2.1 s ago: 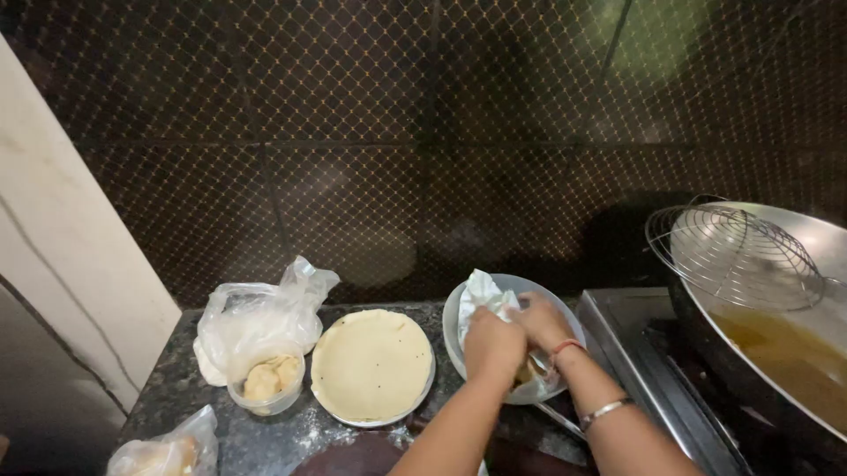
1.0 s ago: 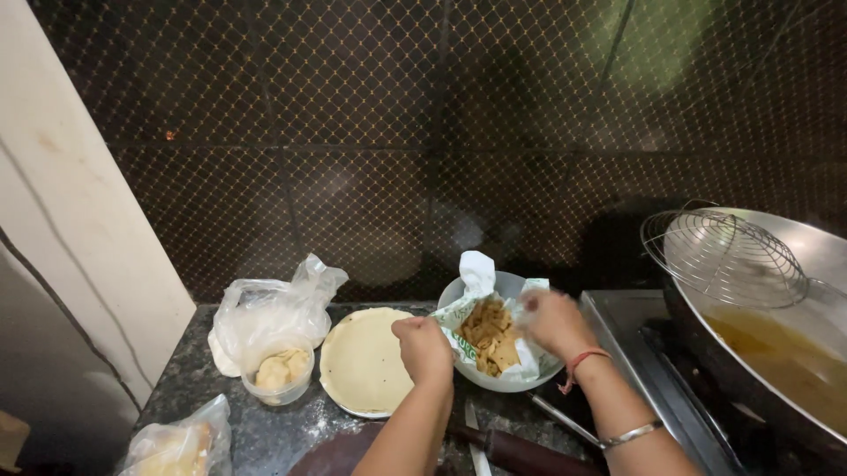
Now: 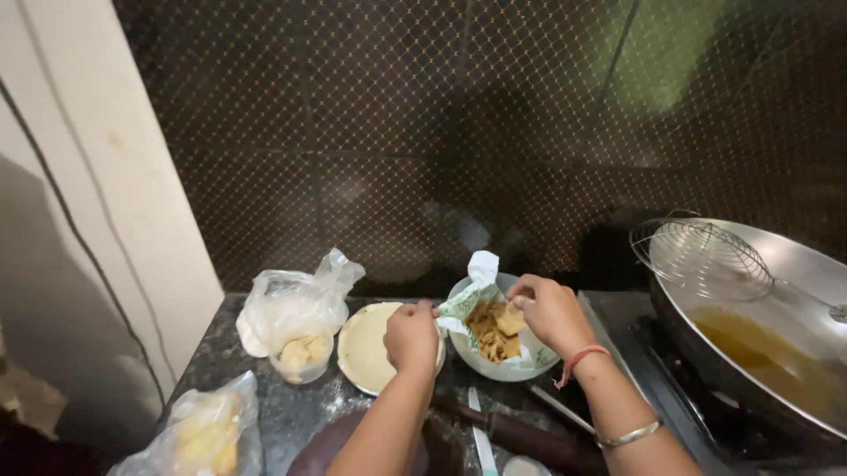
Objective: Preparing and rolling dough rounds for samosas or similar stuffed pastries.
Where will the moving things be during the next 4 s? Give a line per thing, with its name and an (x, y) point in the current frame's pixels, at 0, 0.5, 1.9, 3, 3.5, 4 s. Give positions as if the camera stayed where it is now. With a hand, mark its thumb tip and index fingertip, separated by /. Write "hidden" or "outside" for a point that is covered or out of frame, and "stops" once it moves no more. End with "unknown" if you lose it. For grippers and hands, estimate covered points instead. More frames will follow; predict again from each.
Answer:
small dough ball: hidden hidden hidden (278, 357) (291, 354) (357, 364)
left hand: (426, 303)/(432, 316) (383, 347)/(391, 343) (341, 452)/(317, 418) (335, 449)/(315, 422) (338, 452)/(307, 418) (319, 449)/(305, 422)
right hand: (513, 299)/(512, 294) (456, 352)/(449, 353) (359, 462)/(372, 423) (280, 357)/(276, 341) (292, 352)/(290, 344) (347, 372)/(352, 372)

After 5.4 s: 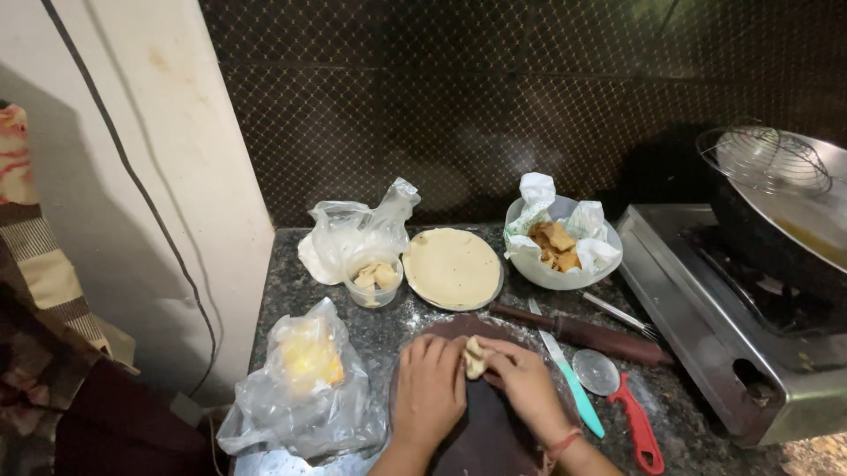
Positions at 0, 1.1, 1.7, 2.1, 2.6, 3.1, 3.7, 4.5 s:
small dough ball: (474, 357) (472, 360) (455, 357) (457, 362) (458, 369) (452, 359) (454, 372) (471, 365)
left hand: (464, 363)/(463, 339) (439, 338)/(436, 323) (439, 338)/(432, 326) (441, 337)/(432, 328) (438, 336)/(429, 326) (434, 334)/(426, 327) stops
right hand: (487, 358)/(482, 339) (455, 362)/(458, 350) (461, 353)/(452, 340) (470, 366)/(458, 353) (465, 365)/(454, 347) (445, 356)/(456, 347) (451, 374)/(446, 360) (484, 350)/(477, 346)

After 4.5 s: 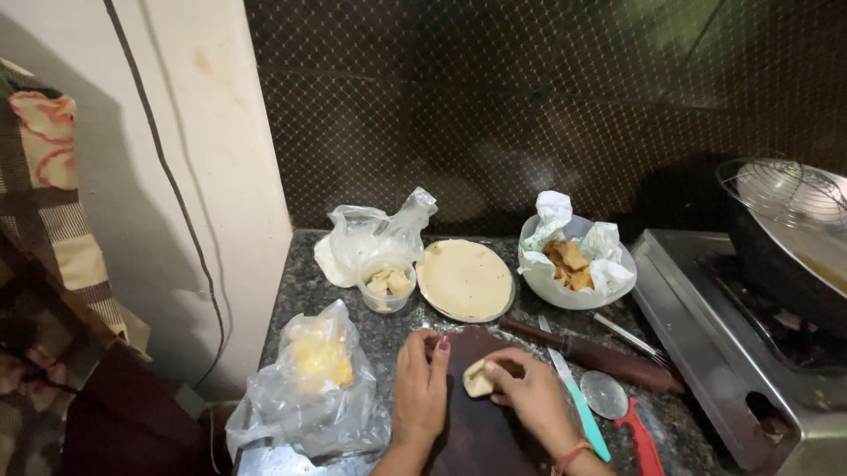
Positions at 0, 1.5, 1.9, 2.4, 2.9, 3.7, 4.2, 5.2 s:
small dough ball: (478, 379) (466, 343) (478, 377) (475, 393) (461, 364) (464, 351) (462, 369) (461, 356)
right hand: (493, 365)/(485, 360) (467, 335)/(471, 334) (491, 369)/(489, 364) (471, 398)/(474, 379) (458, 364)/(465, 356) (469, 348)/(466, 340) (470, 368)/(471, 361) (461, 352)/(470, 339)

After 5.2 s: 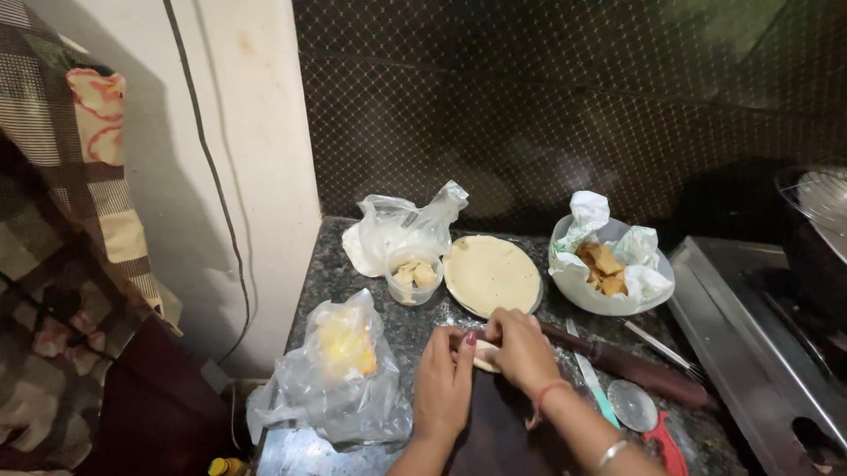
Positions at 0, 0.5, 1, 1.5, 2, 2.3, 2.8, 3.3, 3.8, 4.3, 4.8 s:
small dough ball: (484, 356) (493, 359) (485, 349) (480, 345) (474, 335) (483, 348) (495, 374) (489, 365) (483, 356) (507, 384) (503, 383)
right hand: (484, 352)/(494, 340) (507, 367)/(503, 350) (483, 348)/(490, 335) (483, 361)/(478, 348) (461, 341)/(465, 326) (492, 347)/(480, 331) (503, 379)/(490, 357) (499, 394)/(485, 353) (498, 367)/(481, 355) (521, 370)/(502, 362) (509, 387)/(497, 372)

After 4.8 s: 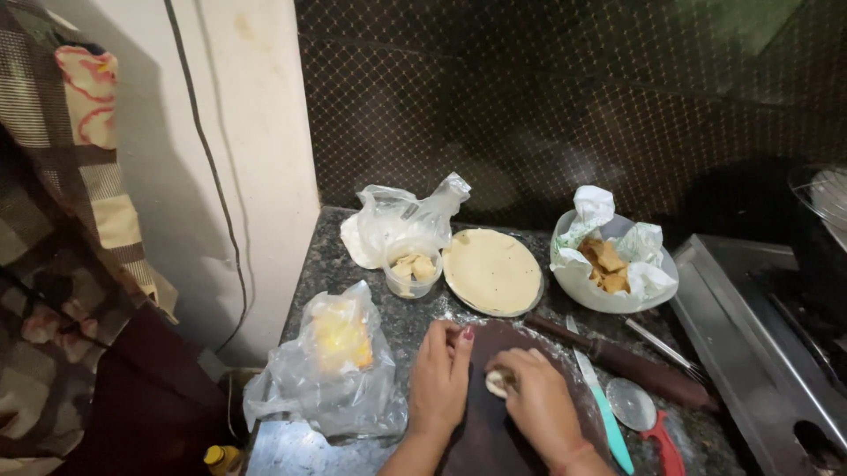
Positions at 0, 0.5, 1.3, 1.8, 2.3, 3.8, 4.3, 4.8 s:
small dough ball: (499, 382) (505, 387) (514, 394) (514, 413) (498, 380) hidden hidden hidden
left hand: (466, 333)/(457, 333) (467, 333)/(457, 335) (470, 332)/(460, 336) (469, 332)/(460, 333) (468, 331)/(458, 333) (494, 313)/(546, 296) (511, 317)/(594, 300) (537, 306)/(616, 292)
right hand: (505, 386)/(493, 371) (512, 417)/(490, 385) (519, 391)/(518, 372) (519, 419)/(507, 397) (511, 387)/(499, 361) (513, 355)/(497, 309) (507, 453)/(464, 318) (567, 375)/(546, 260)

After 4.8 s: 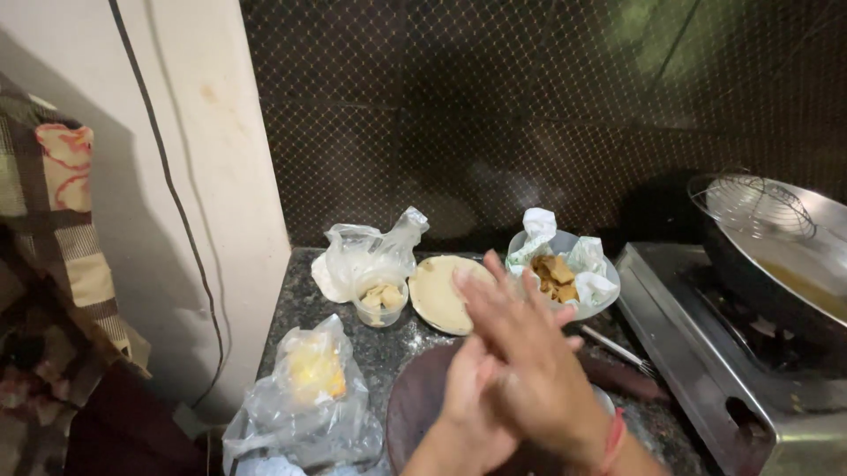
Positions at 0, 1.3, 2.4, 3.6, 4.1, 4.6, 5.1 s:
small dough ball: hidden (487, 408) (471, 414) (457, 403) (471, 393) stops
left hand: (478, 320)/(544, 300) (422, 314)/(515, 324) (392, 348)/(425, 364) (458, 396)/(454, 383) (463, 385)/(459, 394) (462, 378)/(451, 387) (461, 387)/(462, 376)
right hand: (482, 370)/(470, 278) (493, 412)/(479, 363) (503, 396)/(501, 375) (476, 412)/(468, 391) (468, 414)/(469, 381) (477, 385)/(469, 385) (479, 402)/(477, 372)

